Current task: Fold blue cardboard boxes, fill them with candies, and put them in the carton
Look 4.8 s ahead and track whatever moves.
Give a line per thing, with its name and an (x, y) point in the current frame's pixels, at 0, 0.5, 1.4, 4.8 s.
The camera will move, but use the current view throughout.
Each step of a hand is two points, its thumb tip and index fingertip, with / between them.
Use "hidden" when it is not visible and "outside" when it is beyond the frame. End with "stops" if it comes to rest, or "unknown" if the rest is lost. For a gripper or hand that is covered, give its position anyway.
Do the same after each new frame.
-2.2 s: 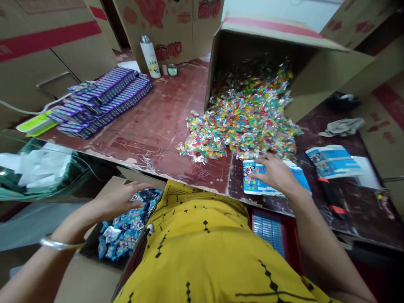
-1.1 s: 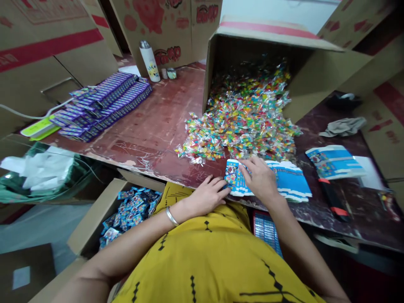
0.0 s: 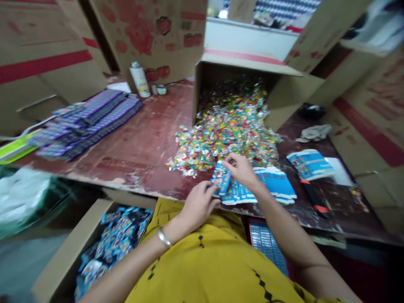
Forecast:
small blue cardboard box: (220, 179) (215, 181) (191, 185) (212, 195)
small blue cardboard box: hidden hidden (220, 194) (216, 202)
left hand: (218, 200)/(219, 187) (221, 183)/(217, 172) (196, 189)/(200, 179) unknown
right hand: (221, 162)/(223, 165) (216, 174)/(214, 164) (228, 181)/(229, 172) (217, 195)/(219, 202)

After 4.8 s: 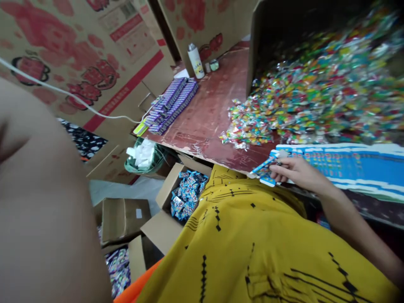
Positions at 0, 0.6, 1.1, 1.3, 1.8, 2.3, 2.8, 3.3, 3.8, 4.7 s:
small blue cardboard box: (263, 166) (262, 166) (261, 161) (263, 156) (259, 152) (248, 153) (247, 162) (244, 164) (246, 166) (242, 157)
right hand: (270, 166)/(271, 174) (269, 165)/(270, 173) (269, 162)/(271, 171) (272, 157)/(274, 168) (260, 159)/(260, 166) (255, 150)/(258, 142) (252, 150)/(250, 150) (244, 152)/(249, 151) (248, 148)/(252, 155) (257, 136)/(254, 133)

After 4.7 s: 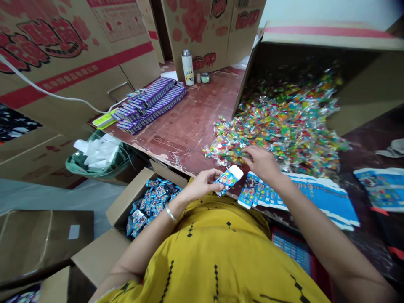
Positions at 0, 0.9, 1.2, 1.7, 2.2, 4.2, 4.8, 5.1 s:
small blue cardboard box: (228, 179) (227, 168) (231, 166) (233, 173) (233, 173) hidden hidden hidden
small blue cardboard box: (249, 191) (249, 191) (249, 191) (249, 191) (249, 191) (249, 191) (254, 184) (243, 173)
left hand: (227, 190)/(228, 179) (227, 172)/(225, 168) (232, 170)/(227, 161) (236, 174)/(229, 162) (234, 175)/(229, 156) (240, 182)/(236, 161) (252, 202)/(248, 181) (251, 180)/(249, 160)
right hand: (242, 158)/(240, 155) (249, 146)/(246, 147) (238, 155)/(232, 155) (237, 163)/(238, 161) (234, 161)/(238, 162) (272, 161)/(268, 161) (257, 167)/(260, 171) (257, 166)/(248, 163)

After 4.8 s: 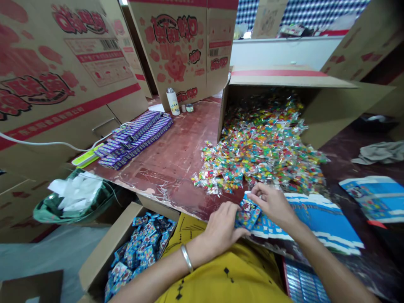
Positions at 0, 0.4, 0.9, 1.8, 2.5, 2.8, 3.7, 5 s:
small blue cardboard box: (248, 214) (233, 205) (225, 203) (224, 214) (219, 217) (216, 213) (221, 196) (222, 207)
left hand: (250, 236)/(241, 211) (243, 214)/(237, 189) (226, 203)/(231, 201) (221, 208)/(215, 197) (219, 211)/(221, 195) (213, 207)/(207, 201) (223, 206)/(222, 192) (221, 208)/(214, 190)
right hand: (247, 194)/(252, 197) (245, 197)/(237, 191) (234, 201)/(236, 192) (228, 195)/(231, 191) (223, 196)/(227, 205) (232, 185)/(229, 185) (225, 171)/(229, 173) (221, 188)/(226, 192)

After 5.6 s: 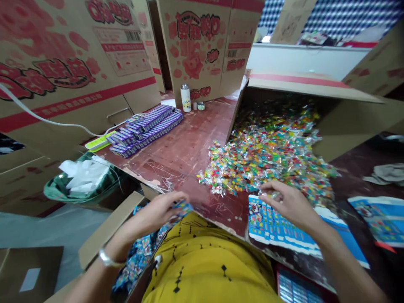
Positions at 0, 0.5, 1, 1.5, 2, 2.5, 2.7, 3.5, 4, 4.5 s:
small blue cardboard box: (255, 217) (255, 217) (247, 201) (234, 205) (234, 210) (231, 220) (231, 217) (225, 209) (230, 198) (231, 197)
wrapped candy: hidden hidden hidden hidden hidden hidden hidden (244, 191) (243, 181) hidden
left hand: (186, 211)/(193, 207) (233, 234)/(235, 227) (258, 220)/(249, 189) (239, 209)/(242, 210) (234, 210)/(231, 192) (233, 215)/(225, 198) (233, 217)/(227, 198) (222, 204)/(214, 197) (228, 208)/(227, 199) (234, 205)/(225, 183)
right hand: (260, 198)/(259, 190) (255, 206)/(258, 197) (259, 190)/(254, 192) (246, 205)/(249, 199) (238, 201)/(238, 191) (237, 202)/(241, 204) (235, 200)/(238, 201) (250, 187)/(253, 184) (250, 180)/(249, 181) (239, 193)/(236, 183)

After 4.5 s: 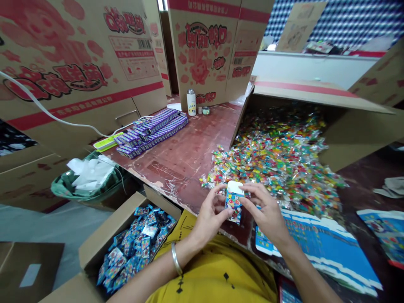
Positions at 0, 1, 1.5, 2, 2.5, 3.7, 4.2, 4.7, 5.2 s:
small blue cardboard box: (234, 203) (235, 213) (212, 212) hidden hidden hidden hidden hidden hidden
small blue cardboard box: hidden hidden (264, 228) (264, 228) (249, 206) (232, 216) (229, 218) (223, 218) (216, 203)
left hand: (236, 211)/(228, 188) (234, 216)/(229, 194) (211, 216)/(219, 204) (221, 229)/(223, 223) (257, 223)/(253, 195) (234, 213)/(233, 204) (231, 213)/(228, 200) (224, 210)/(223, 202) (214, 206)/(212, 198)
right hand: (242, 199)/(239, 188) (236, 196)/(239, 201) (259, 197)/(252, 195) (263, 212)/(264, 207) (261, 197)/(253, 196) (238, 204)/(240, 207) (234, 200)/(237, 202) (249, 196)/(242, 199) (242, 192)/(238, 189)

